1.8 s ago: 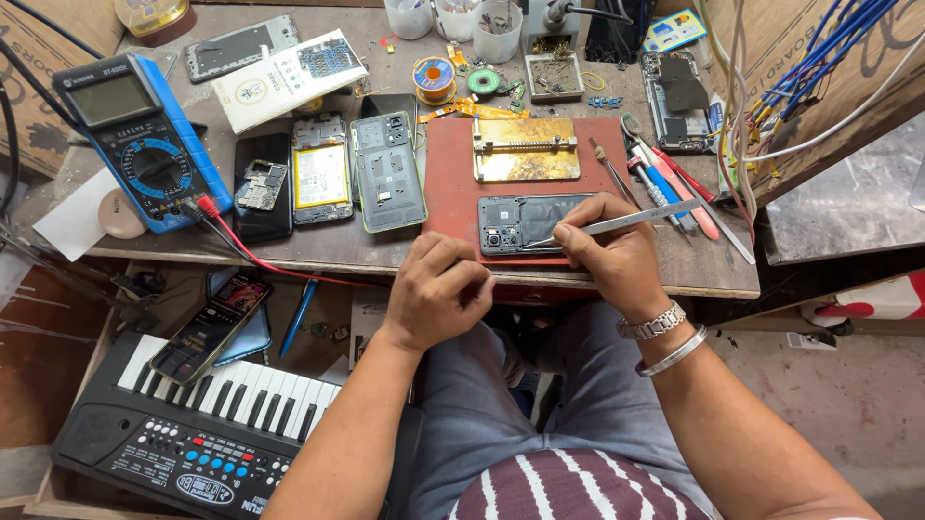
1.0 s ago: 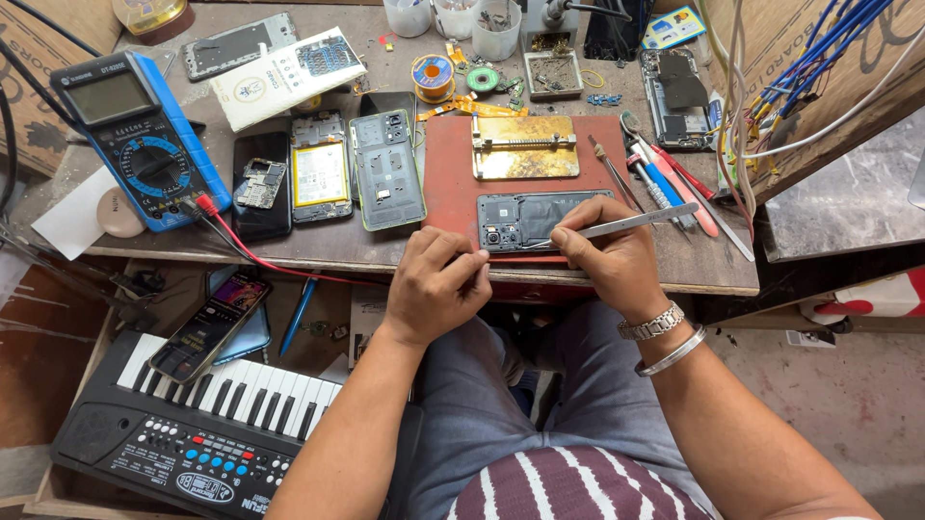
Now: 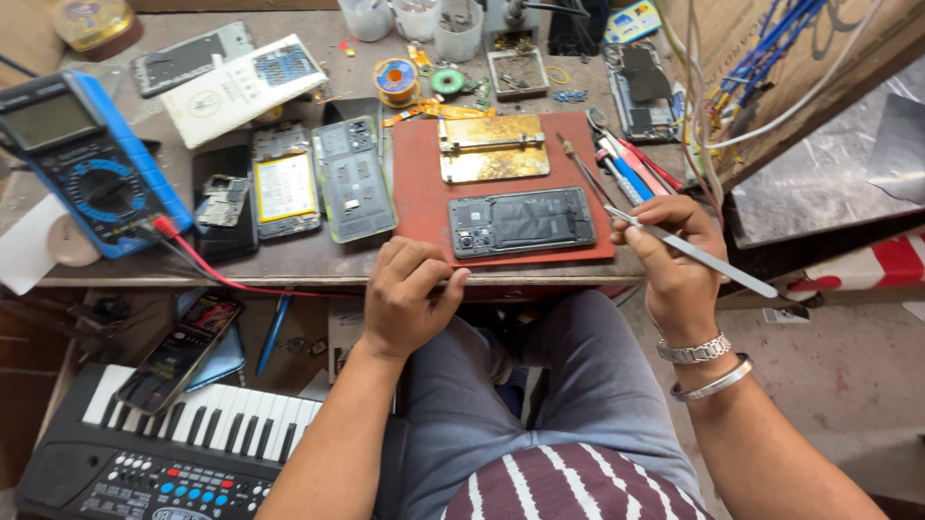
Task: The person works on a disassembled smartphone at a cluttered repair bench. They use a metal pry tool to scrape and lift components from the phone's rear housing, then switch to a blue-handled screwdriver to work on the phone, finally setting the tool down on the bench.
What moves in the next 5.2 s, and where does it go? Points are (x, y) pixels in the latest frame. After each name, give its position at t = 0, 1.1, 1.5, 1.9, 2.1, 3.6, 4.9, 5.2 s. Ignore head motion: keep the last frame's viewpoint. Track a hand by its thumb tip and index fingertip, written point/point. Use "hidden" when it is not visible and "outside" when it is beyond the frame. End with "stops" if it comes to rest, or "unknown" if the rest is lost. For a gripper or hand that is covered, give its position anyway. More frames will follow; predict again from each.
dark smartphone with back cover removed: (522, 221) (522, 221) (509, 220) (501, 219) (500, 200) (483, 230) (495, 233) (495, 233)
silver metal tweezers (pry tool): (689, 250) (708, 301) (695, 305) (685, 307) (684, 306) (647, 211) (598, 171) (589, 170)
left hand: (462, 269)/(445, 277) (514, 260)/(534, 167) (515, 256)/(526, 177) (530, 208)/(521, 178) (517, 182)/(505, 164) (431, 263)/(414, 239) (457, 276)/(466, 261) (458, 276)/(466, 261)
right hand: (633, 231)/(643, 218) (669, 295)/(641, 282) (655, 305)/(628, 292) (648, 308)/(622, 298) (645, 308)/(620, 298) (605, 204)/(593, 199) (558, 197)/(553, 192) (546, 197)/(540, 192)

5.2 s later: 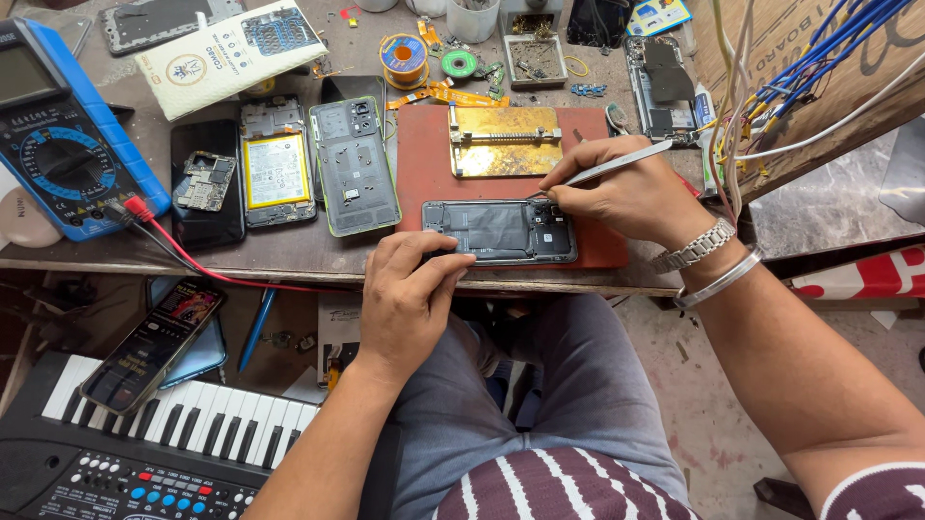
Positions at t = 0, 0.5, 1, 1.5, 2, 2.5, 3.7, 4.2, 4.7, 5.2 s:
silver metal tweezers (pry tool): (600, 170) (592, 174) (599, 178) (594, 185) (598, 190) (595, 206) (598, 210) (593, 210) (589, 201) (558, 193)
right hand: (553, 195)/(546, 190) (551, 198)/(540, 192) (556, 200)/(539, 194) (552, 201)/(542, 196) (557, 204)/(544, 196) (556, 212)/(543, 200) (555, 214)/(541, 201) (546, 211)/(537, 200) (545, 208)/(538, 199) (515, 201)/(510, 191)

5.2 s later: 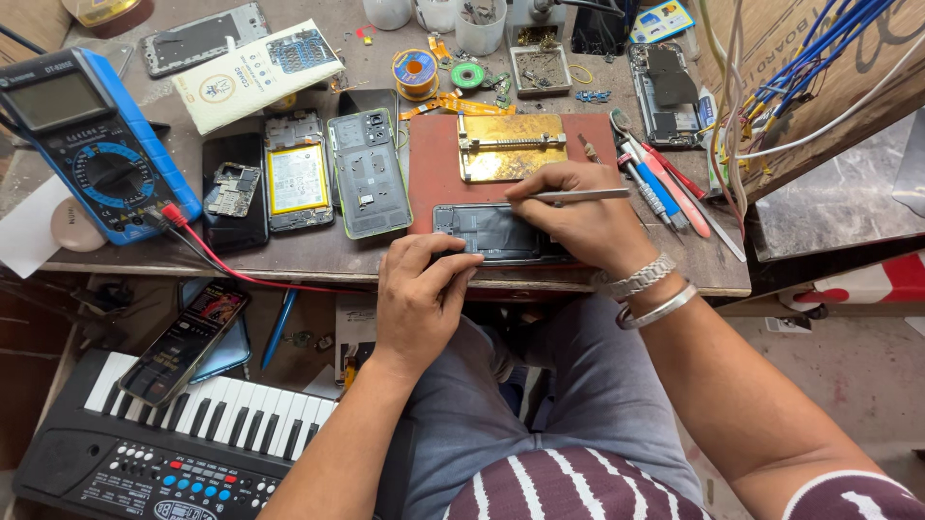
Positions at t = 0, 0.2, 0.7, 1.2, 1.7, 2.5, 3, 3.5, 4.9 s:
silver metal tweezers (pry tool): (567, 196) (632, 187) (636, 240) (630, 244) (631, 243) (685, 216) (624, 186) (615, 190) (548, 190)
left hand: (471, 272)/(474, 259) (469, 271)/(473, 258) (497, 224)/(498, 210) (491, 202)/(487, 199) (475, 159)/(460, 160) (506, 294)/(514, 278) (474, 278)/(476, 269) (473, 278)/(476, 269) (480, 273)/(481, 266)
right hand: (524, 205)/(519, 196) (568, 189)/(570, 168) (603, 212)/(599, 204) (596, 217)/(598, 213) (596, 216)/(597, 212) (659, 170)/(630, 165) (570, 196)/(569, 183) (570, 205)/(566, 194) (514, 206)/(503, 199)

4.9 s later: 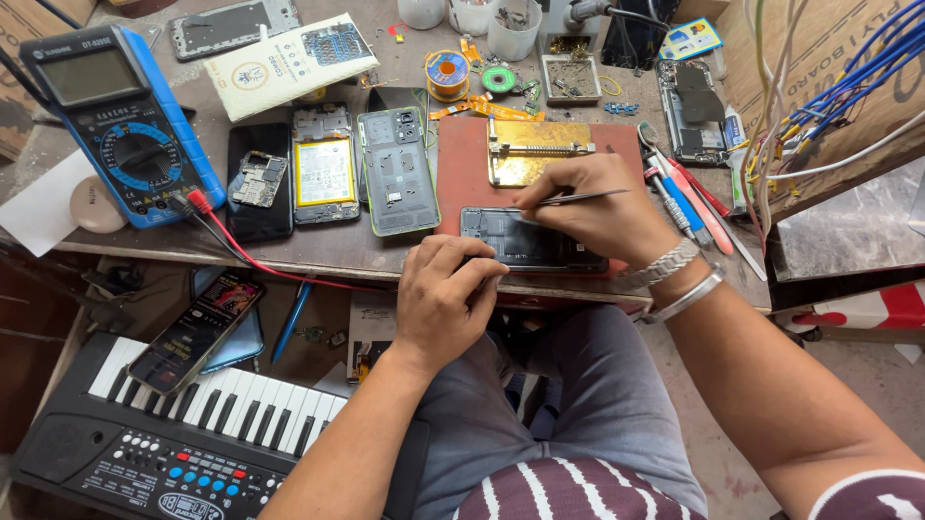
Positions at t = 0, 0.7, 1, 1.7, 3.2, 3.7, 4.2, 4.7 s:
silver metal tweezers (pry tool): (568, 199) (551, 192) (545, 191) (536, 225) (531, 221) (533, 230) (533, 224) (537, 232)
left hand: (495, 277)/(498, 271) (494, 275)/(497, 268) (494, 274)/(496, 267) (493, 273)/(497, 266) (493, 272)/(496, 264) (495, 273)/(450, 218) stops
right hand: (533, 213)/(522, 205) (507, 209)/(505, 201) (503, 210)/(501, 202) (500, 223)/(495, 214) (496, 219)/(491, 210) (493, 233)/(492, 226) (496, 231)/(494, 225) (498, 250)/(492, 245)

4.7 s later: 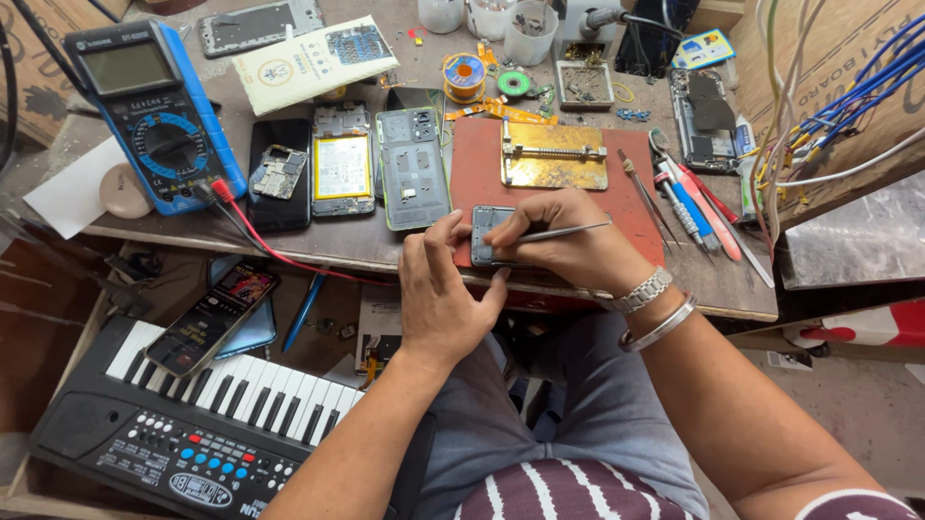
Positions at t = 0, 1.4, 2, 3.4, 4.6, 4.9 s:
silver metal tweezers (pry tool): (546, 234) (549, 228) (551, 225) (656, 324) (618, 313) (554, 269)
left hand: (502, 273)/(459, 212) (501, 273)/(463, 216) (502, 271)/(467, 217) (429, 239)/(428, 212) (466, 259)/(451, 234) (476, 267)/(460, 238)
right hand: (507, 251)/(501, 245) (509, 264)/(500, 255) (513, 262)/(502, 253) (626, 328)/(589, 331) (567, 303)/(567, 291) (514, 258)/(526, 246)

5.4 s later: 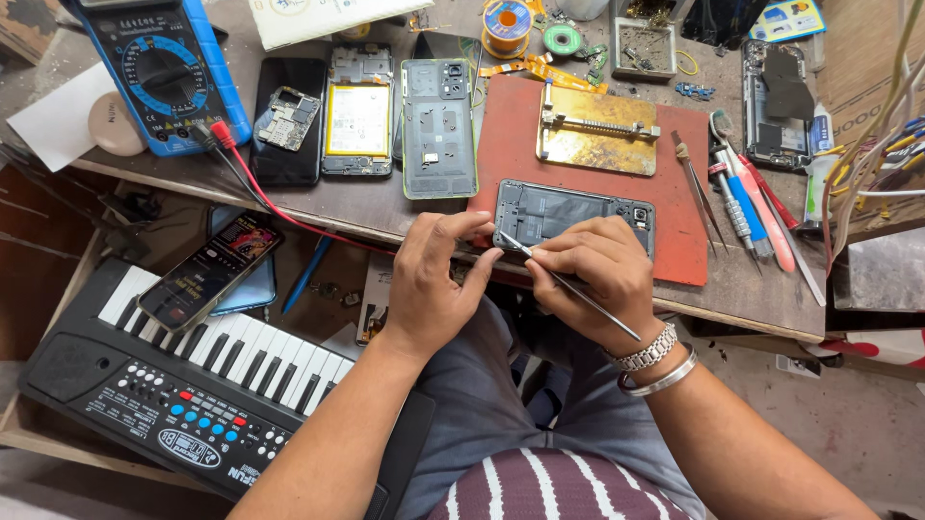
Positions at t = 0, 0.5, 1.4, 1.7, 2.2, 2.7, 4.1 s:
silver metal tweezers (pry tool): (569, 285) (562, 280) (556, 279) (548, 257) (545, 263) (540, 260) (540, 244)
right hand: (533, 265)/(541, 262) (527, 260)/(537, 256) (521, 263)/(529, 254) (518, 243)/(526, 237) (514, 242)/(524, 235) (510, 239)/(522, 237) (509, 223)/(521, 219)

